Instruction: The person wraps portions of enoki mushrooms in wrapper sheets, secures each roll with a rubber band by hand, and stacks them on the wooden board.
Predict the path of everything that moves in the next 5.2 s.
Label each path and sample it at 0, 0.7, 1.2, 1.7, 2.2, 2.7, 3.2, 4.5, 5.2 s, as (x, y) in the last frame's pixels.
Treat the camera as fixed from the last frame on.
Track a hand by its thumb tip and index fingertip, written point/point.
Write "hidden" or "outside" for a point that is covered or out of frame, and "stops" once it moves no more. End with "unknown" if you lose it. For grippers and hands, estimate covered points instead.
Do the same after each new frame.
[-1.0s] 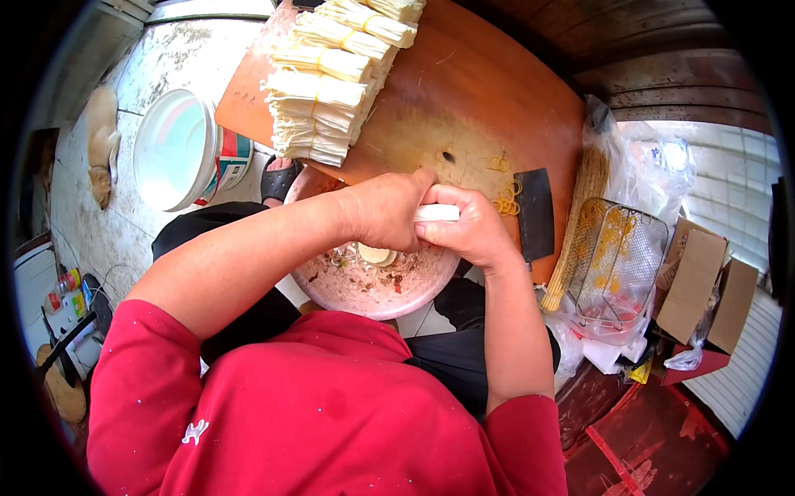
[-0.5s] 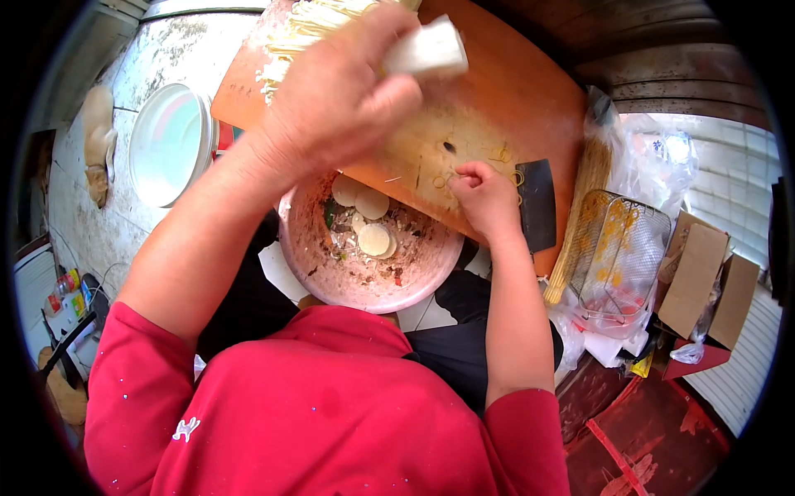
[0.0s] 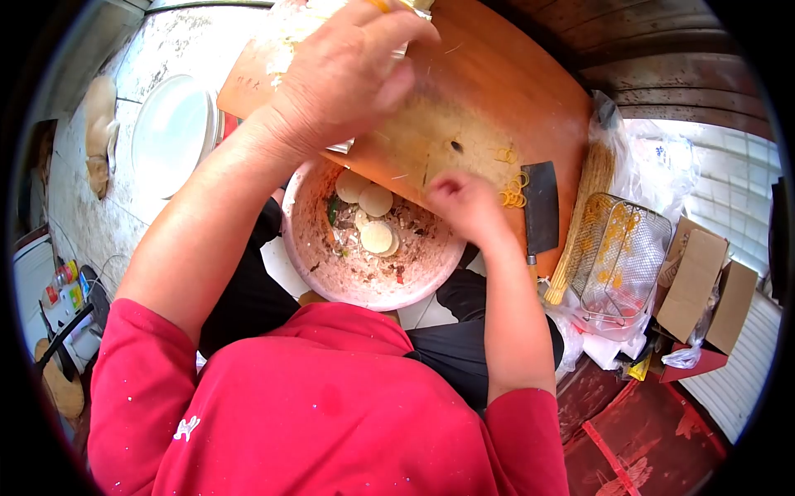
small yellow rubber band loop: (378, 5) (423, 104) (448, 172) hidden hidden hidden (478, 186) hidden hidden
left hand: (397, 57)/(421, 27) (474, 114)/(468, 128) (462, 96)/(488, 149) (491, 151)/(498, 164) (447, 153)/(457, 138) (469, 167)/(468, 146) (492, 175)/(480, 171) (480, 134)/(486, 122) (473, 143)/(476, 134)
right hand: (435, 195)/(434, 192) (429, 186)/(425, 155) (459, 217)/(453, 156) (446, 172)/(436, 162) (452, 171)/(456, 162) (466, 181)/(467, 161) (481, 195)/(484, 176) (501, 208)/(531, 182) (494, 206)/(504, 199)

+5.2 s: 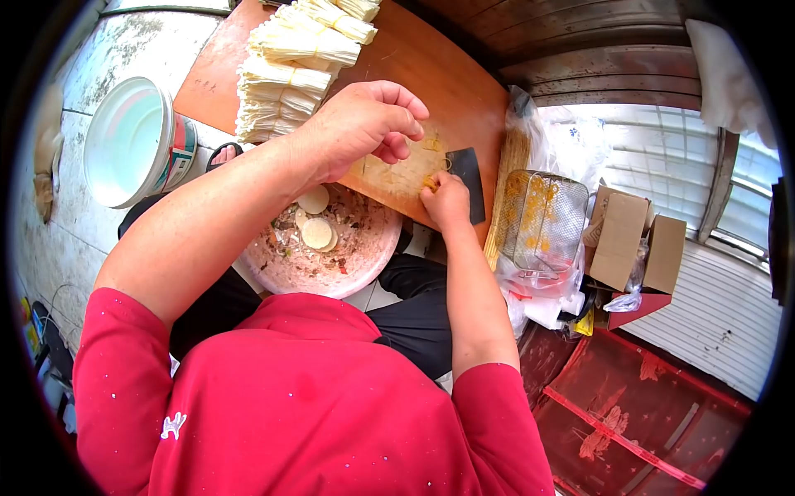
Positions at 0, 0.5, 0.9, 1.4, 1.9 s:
bunch of yellow rubber bands: (430, 184) (560, 218) hidden hidden hidden
left hand: (416, 125)/(418, 119) (416, 124)/(419, 118) (417, 131)/(418, 126) (399, 129)/(402, 125) (403, 133)/(404, 128)
right hand: (425, 189)/(434, 182) (553, 222)/(556, 218) (479, 197)/(482, 188) (446, 186)/(449, 186) (438, 190)/(443, 190)

